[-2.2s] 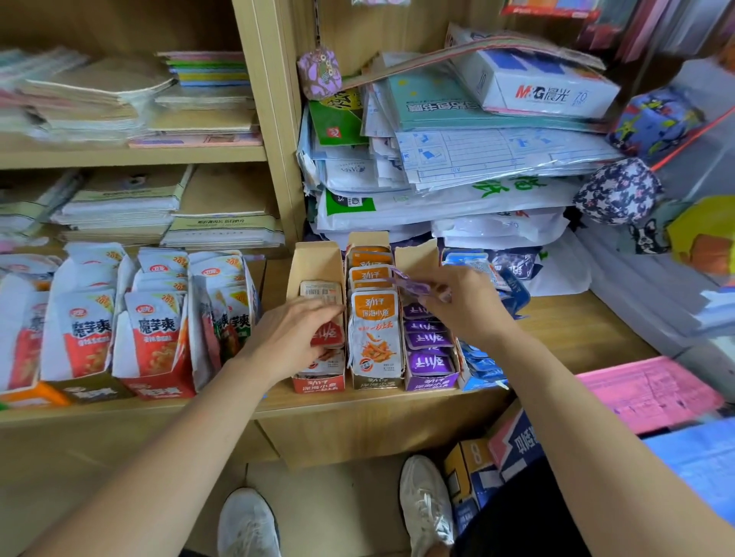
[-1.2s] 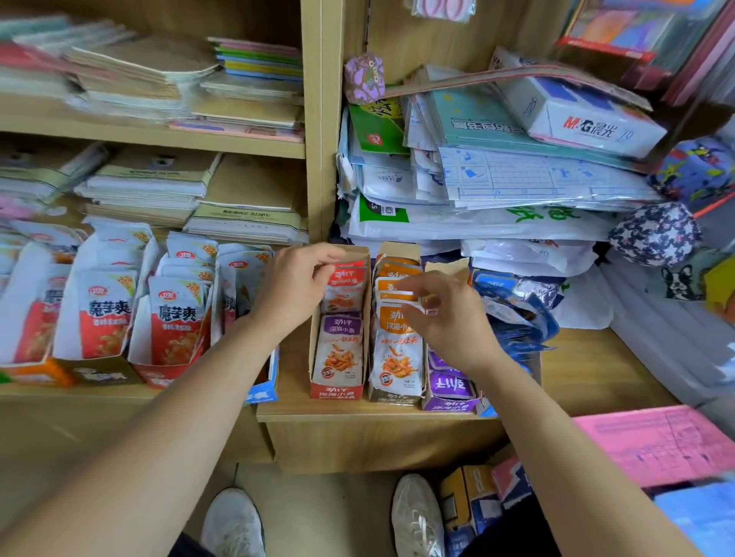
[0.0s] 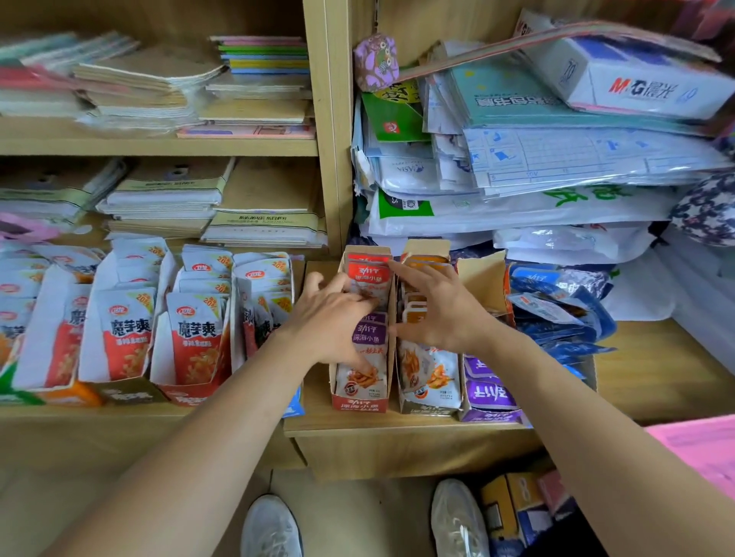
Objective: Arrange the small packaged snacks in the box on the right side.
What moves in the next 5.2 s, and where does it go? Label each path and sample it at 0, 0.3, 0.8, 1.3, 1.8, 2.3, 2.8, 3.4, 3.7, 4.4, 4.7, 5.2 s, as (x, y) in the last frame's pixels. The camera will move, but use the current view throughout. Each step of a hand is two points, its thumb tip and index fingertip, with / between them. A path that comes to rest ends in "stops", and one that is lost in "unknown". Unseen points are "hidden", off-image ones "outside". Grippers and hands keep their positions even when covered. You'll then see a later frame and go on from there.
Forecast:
red cardboard snack display box: (364, 339) (346, 337) (365, 342) stops
bunch of purple-and-white snack packets: (365, 350) (347, 356) (362, 360) (365, 358) (368, 356) (377, 324) (407, 282) (549, 228) (630, 224) (606, 235) (607, 237) (620, 231)
small purple snack packet: hidden hidden hidden hidden hidden hidden hidden (478, 251) (475, 229) (490, 276) (497, 277) (492, 296)
small orange snack packet: hidden hidden hidden hidden hidden hidden hidden hidden (445, 239) (461, 268) (471, 271) (455, 239)
left hand: (379, 374)/(369, 316) (352, 367)/(355, 322) (370, 356)/(353, 331) (363, 372)/(355, 338) (374, 366)/(363, 326) (366, 316)/(365, 294) (384, 264)/(382, 245) (480, 251)/(478, 230) (462, 227)/(445, 210) (481, 274)/(483, 250) (491, 279)/(494, 245) (441, 221)/(444, 208)
right hand: (389, 330)/(393, 258) (395, 340)/(387, 272) (385, 352)/(392, 318) (394, 352)/(391, 312) (390, 351)/(388, 304) (399, 346)/(394, 302) (422, 299)/(422, 263) (527, 252)/(523, 243) (597, 237)/(594, 229) (580, 251)/(579, 243) (582, 253)/(584, 247) (592, 246)/(597, 238)

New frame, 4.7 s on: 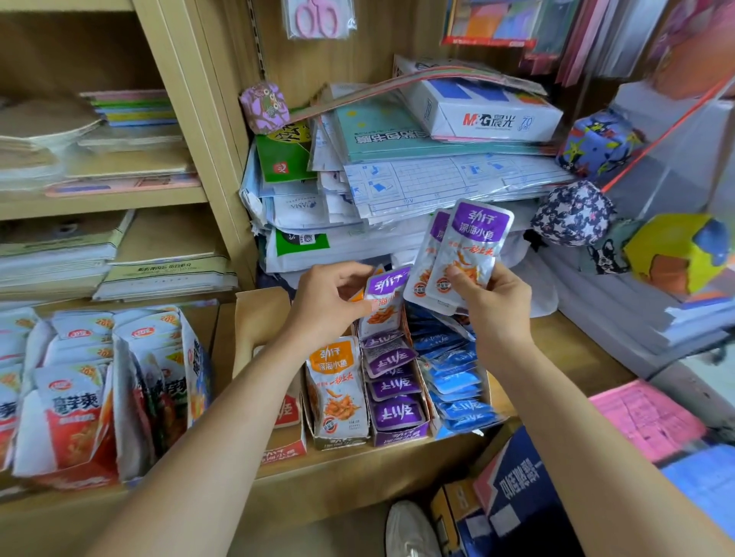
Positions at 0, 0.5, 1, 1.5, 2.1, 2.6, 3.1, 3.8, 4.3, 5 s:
small red snack packet: (281, 393) (281, 393) (281, 393) (281, 393) (281, 393) (281, 393) (281, 393) (281, 393) (269, 386) (251, 344)
bunch of purple-and-white snack packets: (463, 255) (470, 248) (449, 254) (447, 254) (443, 252) (384, 282) (393, 290) (373, 297) (377, 304) (377, 304)
small purple snack packet: (384, 301) (379, 320) (379, 320) (379, 320) (379, 320) hidden hidden hidden hidden hidden
small orange snack packet: (359, 299) (334, 273) (319, 336) (310, 289) (332, 333) (342, 322) (330, 322) (312, 321) (302, 319) (302, 319)
left hand: (379, 303)/(378, 271) (318, 257)/(318, 245) (316, 311)/(320, 304) (298, 275)/(301, 262) (343, 334)/(345, 336) (362, 278)/(366, 255) (368, 306)/(367, 324) (281, 322)/(293, 301) (261, 438)/(275, 380) (252, 325)/(259, 318)
right hand: (452, 270)/(454, 264) (457, 262)/(460, 255) (439, 269)/(439, 261) (438, 268)/(439, 259) (432, 268)/(433, 259) (383, 297)/(380, 297) (408, 300)/(415, 296) (394, 305)/(392, 293) (314, 387)/(299, 355) (298, 442)/(288, 413)

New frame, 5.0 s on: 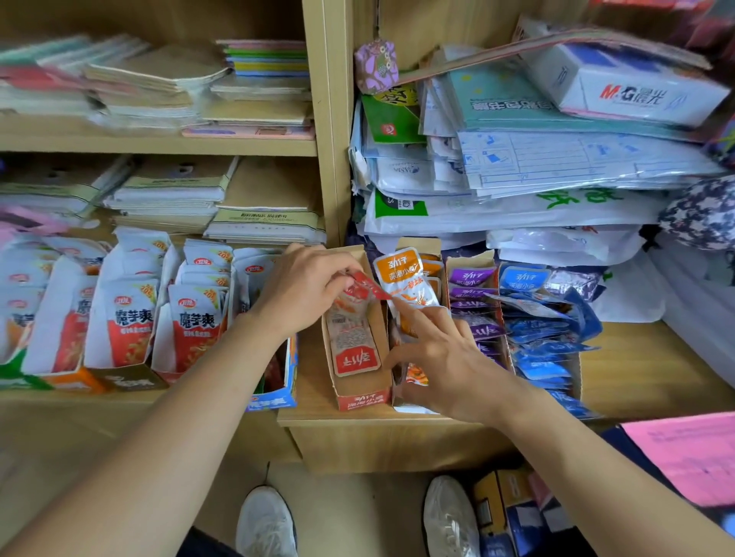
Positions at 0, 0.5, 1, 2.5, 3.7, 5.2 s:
red cardboard snack display box: (356, 335) (351, 330) (356, 343) (343, 348) (338, 348) (335, 334)
small red snack packet: (359, 293) (346, 291) (341, 300) (342, 299) (355, 293) (347, 291)
small red snack packet: (353, 342) (353, 342) (353, 358) (347, 305) (353, 297) (347, 294)
left hand: (351, 278)/(357, 273) (342, 264)/(326, 272) (343, 268)/(331, 249) (334, 257)/(341, 248) (362, 317)/(364, 288) (414, 323)/(412, 280)
right hand: (388, 392)/(378, 365) (380, 395)/(378, 378) (368, 362)/(365, 340) (371, 291)/(356, 269) (497, 400)/(486, 356) (456, 442)/(429, 391)

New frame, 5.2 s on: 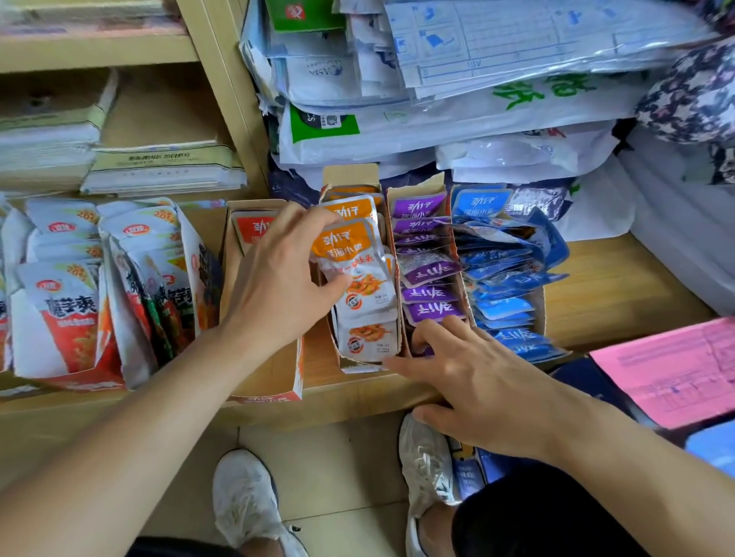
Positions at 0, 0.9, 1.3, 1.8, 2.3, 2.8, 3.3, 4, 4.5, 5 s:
stack of purple snack packets: (431, 293) (440, 318) (429, 287) (428, 316) (433, 320) (433, 311) (432, 316) (432, 295) (428, 289) (426, 257)
left hand: (351, 274)/(341, 222) (404, 355)/(425, 347) (396, 327)/(423, 282) (428, 378)/(420, 366) (436, 359)/(422, 324) (416, 307)/(413, 320) (436, 349)/(432, 320) (420, 282)/(419, 274) (413, 275)/(413, 291) (430, 261)/(419, 263)
right hand: (407, 406)/(375, 352) (478, 378)/(451, 309) (479, 377)/(443, 357) (479, 379)/(449, 360) (493, 393)/(450, 342) (459, 412)/(441, 373) (437, 432)/(443, 348) (422, 406)/(424, 354) (435, 392)/(437, 293) (445, 377)/(440, 322)

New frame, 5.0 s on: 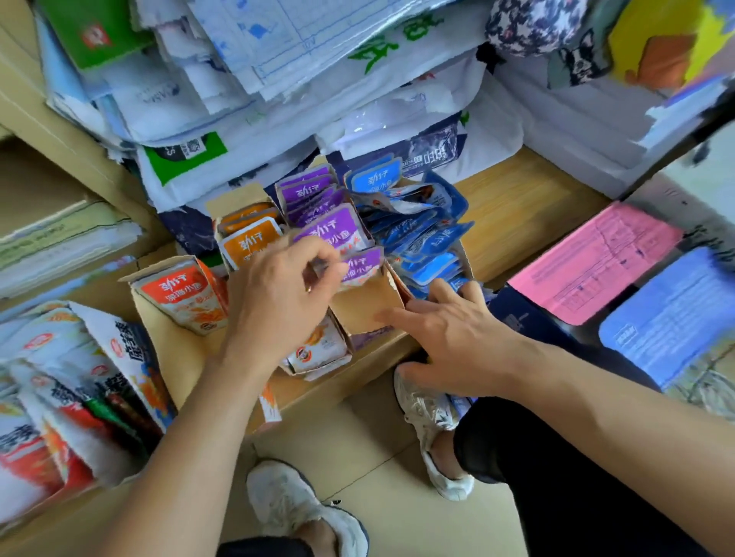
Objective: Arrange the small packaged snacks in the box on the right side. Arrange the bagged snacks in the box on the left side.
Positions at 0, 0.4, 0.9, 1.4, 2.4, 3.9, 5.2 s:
red cardboard snack display box: (201, 345) (201, 345) (201, 345) (212, 354) (243, 319) (258, 338) (258, 338)
stack of purple snack packets: (345, 247) (350, 269) (360, 292) (367, 302) stops
red-and-white konjac snack bag: hidden hidden hidden hidden (67, 375) (68, 372) (30, 326)
left hand: (341, 260)/(333, 266) (342, 273)/(324, 256) (355, 315)/(325, 321) (227, 287)/(214, 266) (175, 488)/(154, 451) (31, 450)/outside outside
right hand: (392, 357)/(374, 308) (392, 346)/(372, 305) (397, 316)/(416, 319) (424, 334)/(424, 335) (273, 408)/(287, 379) (45, 330)/(26, 332) (44, 292)/(48, 297)

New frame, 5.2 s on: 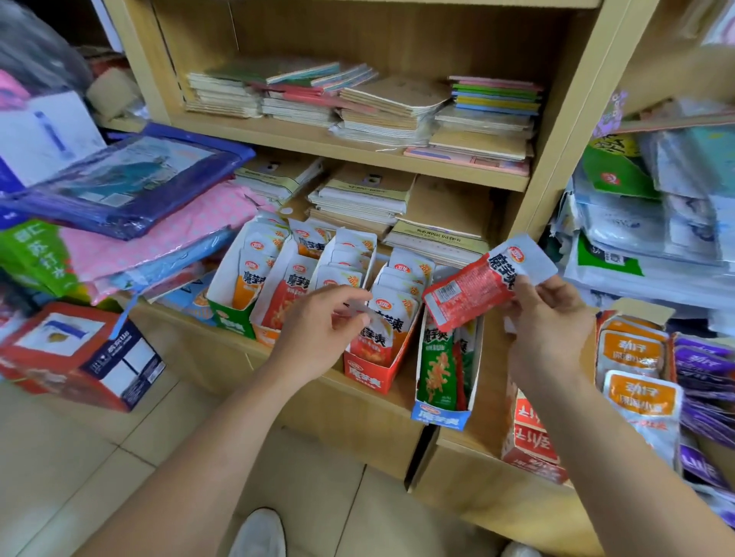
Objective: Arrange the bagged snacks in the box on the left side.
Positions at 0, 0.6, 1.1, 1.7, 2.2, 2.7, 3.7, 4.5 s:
red-and-white konjac snack bag: (488, 283) (497, 266) (501, 267) (495, 272) (515, 274) (490, 258) (497, 272) (451, 297)
red-and-white konjac snack bag: hidden hidden hidden hidden (423, 288) (423, 288) (410, 301) (360, 324)
bunch of red-and-white konjac snack bags: (381, 324) (390, 325) (387, 319) (395, 318) (386, 328) (386, 343) (383, 337) (383, 337)
left hand: (365, 314)/(371, 291) (404, 297)/(411, 269) (399, 336)/(396, 320) (426, 320)/(415, 270) (401, 322)/(400, 302) (388, 329)/(381, 338) (396, 278)/(396, 283) (334, 321)/(316, 289)
right hand: (523, 274)/(528, 278) (525, 274)/(533, 277) (532, 269)/(539, 270) (530, 270)/(534, 272) (552, 267)/(554, 274) (522, 258)/(529, 263) (529, 261)/(538, 269) (482, 278)/(487, 283)

